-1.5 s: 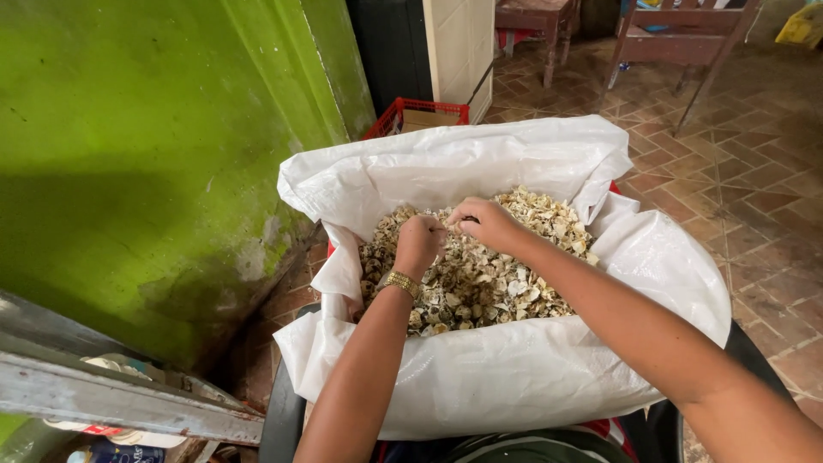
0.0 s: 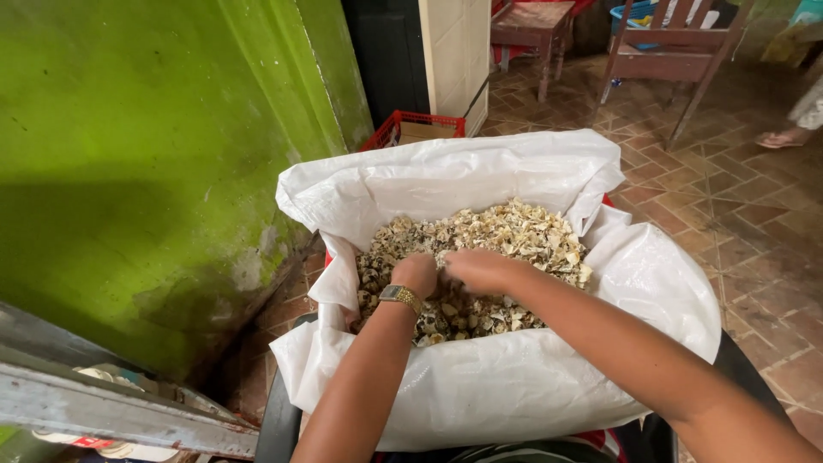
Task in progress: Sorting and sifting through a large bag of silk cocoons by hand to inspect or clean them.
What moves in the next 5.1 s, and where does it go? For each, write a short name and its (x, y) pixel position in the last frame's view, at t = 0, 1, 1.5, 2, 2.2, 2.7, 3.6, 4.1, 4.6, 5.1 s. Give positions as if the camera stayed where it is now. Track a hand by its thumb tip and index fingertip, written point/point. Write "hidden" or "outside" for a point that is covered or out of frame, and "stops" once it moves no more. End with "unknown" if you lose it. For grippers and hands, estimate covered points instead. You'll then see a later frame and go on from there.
handful of pale cocoon pieces: (441, 261) (448, 236) (450, 226) (456, 228) (453, 226) (452, 233) (407, 236) (421, 220) (423, 225) (427, 229)
left hand: (429, 272)/(422, 283) (446, 228)/(445, 233) (447, 214)/(446, 216) (453, 215)/(449, 220) (448, 213)/(453, 224) (453, 238)/(445, 248) (410, 238)/(405, 227) (423, 218)/(434, 234) (422, 213)/(431, 239) (420, 231)/(421, 233)
right hand: (469, 293)/(463, 287) (446, 239)/(444, 234) (447, 222)/(440, 216) (447, 236)/(452, 225) (446, 232)/(452, 227) (454, 230)/(445, 236) (406, 221)/(419, 242) (422, 216)/(416, 220) (425, 214)/(432, 234) (436, 223)/(438, 229)

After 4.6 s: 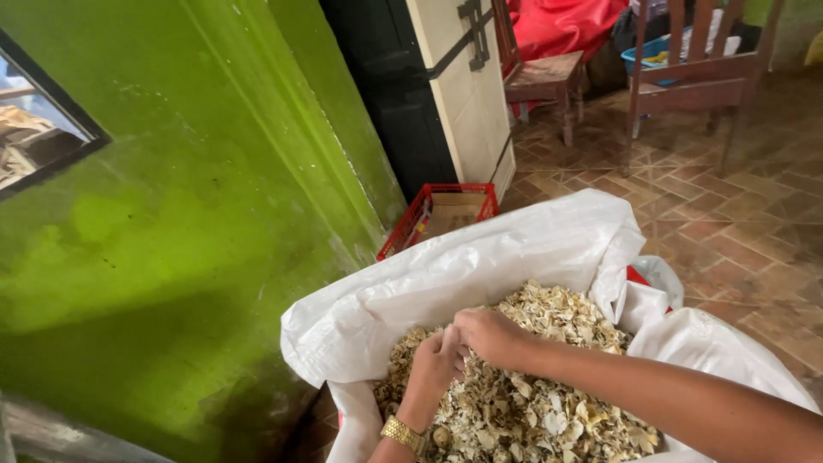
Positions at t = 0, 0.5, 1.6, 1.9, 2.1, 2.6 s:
left hand: (455, 327)/(467, 354) (457, 339)/(459, 338) (448, 323)/(452, 349) (446, 338)/(428, 353) (436, 353)/(416, 365) (442, 365)/(436, 373)
right hand: (458, 329)/(467, 351) (470, 333)/(474, 338) (490, 328)/(510, 338) (485, 336)/(498, 340) (484, 337)/(503, 341) (518, 366)/(498, 357)

